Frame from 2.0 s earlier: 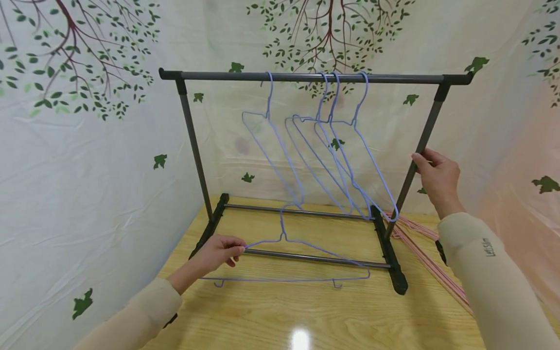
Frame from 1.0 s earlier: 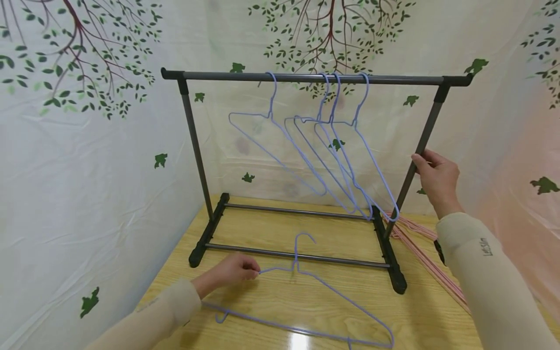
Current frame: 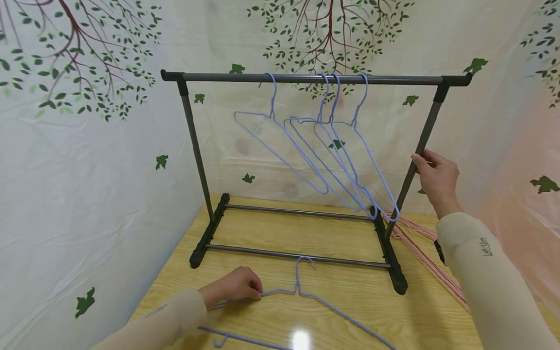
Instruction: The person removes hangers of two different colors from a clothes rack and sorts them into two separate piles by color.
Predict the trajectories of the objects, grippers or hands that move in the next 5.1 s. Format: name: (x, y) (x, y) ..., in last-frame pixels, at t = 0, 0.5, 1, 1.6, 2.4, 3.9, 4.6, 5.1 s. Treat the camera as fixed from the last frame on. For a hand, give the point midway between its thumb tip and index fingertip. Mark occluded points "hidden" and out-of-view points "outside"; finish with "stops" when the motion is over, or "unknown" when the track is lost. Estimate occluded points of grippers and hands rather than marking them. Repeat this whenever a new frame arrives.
plain blue wire hanger: (277, 140) (277, 140) (277, 140) (277, 140) (275, 143) (264, 141) (251, 153) (242, 167)
left hand: (262, 296) (261, 285) (263, 222) (270, 141) (284, 141) (270, 145) (250, 164) (235, 177)

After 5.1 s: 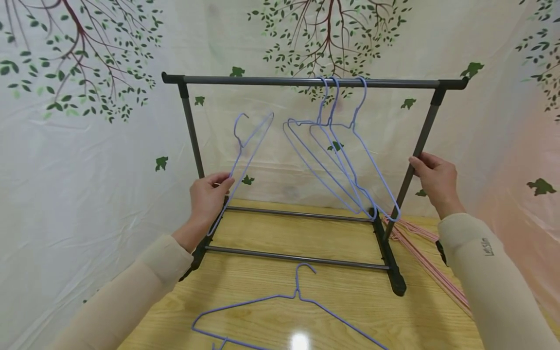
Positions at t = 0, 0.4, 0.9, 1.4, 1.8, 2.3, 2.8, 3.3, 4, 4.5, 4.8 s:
plain blue wire hanger: (242, 165) (244, 172) (236, 178) (246, 195) (259, 211) (278, 236) (294, 265) (301, 287) (300, 300) (300, 306) (301, 308)
left hand: (235, 176) (228, 181) (216, 185) (226, 201) (238, 215) (255, 234) (268, 256) (273, 275) (275, 290) stops

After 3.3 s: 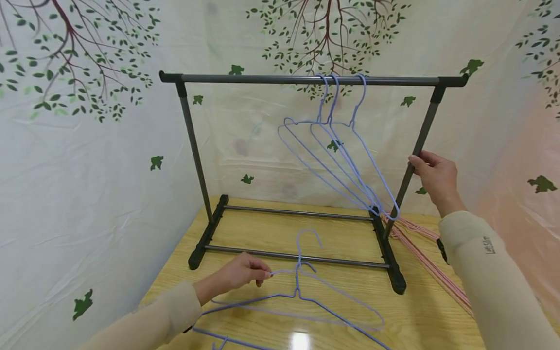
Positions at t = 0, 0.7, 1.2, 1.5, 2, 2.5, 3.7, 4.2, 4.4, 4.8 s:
plain blue wire hanger: (299, 287) (298, 300) (298, 307) stops
left hand: (271, 275) (273, 290) (272, 295) (271, 291) (274, 269) (283, 221) (327, 147) (337, 145) stops

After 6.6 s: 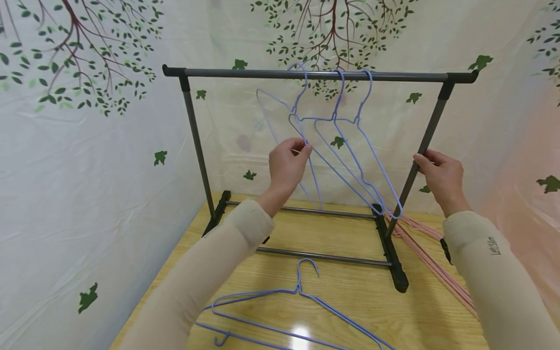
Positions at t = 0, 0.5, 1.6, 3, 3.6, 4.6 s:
plain blue wire hanger: (291, 134) (273, 146) (260, 167) (275, 211) (286, 230) (303, 275)
left hand: (311, 146) (288, 161) (243, 176) (253, 211) (261, 228) (274, 263)

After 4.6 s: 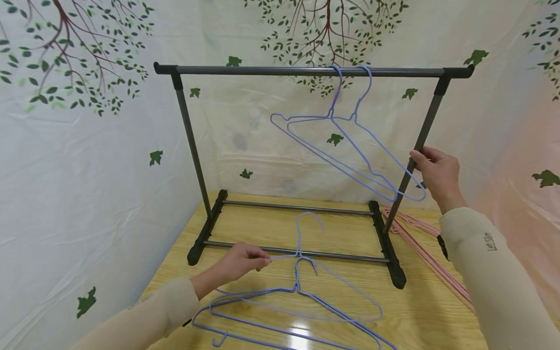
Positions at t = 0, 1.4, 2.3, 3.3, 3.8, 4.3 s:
plain blue wire hanger: (299, 273) (298, 302) stops
left hand: (270, 262) (273, 292) (276, 267) (308, 175) (331, 149) (346, 140)

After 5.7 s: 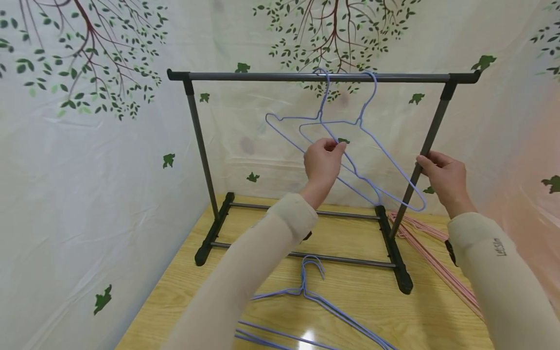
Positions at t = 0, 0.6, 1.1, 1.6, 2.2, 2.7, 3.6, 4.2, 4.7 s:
blue wire hanger with notched shoulders: (322, 142) (304, 132) (285, 142) (270, 155) (266, 166) (269, 167) (271, 196) (275, 214) (284, 230)
left hand: (343, 145) (323, 145) (303, 157) (282, 170) (267, 178) (253, 177) (251, 201) (255, 214) (262, 227)

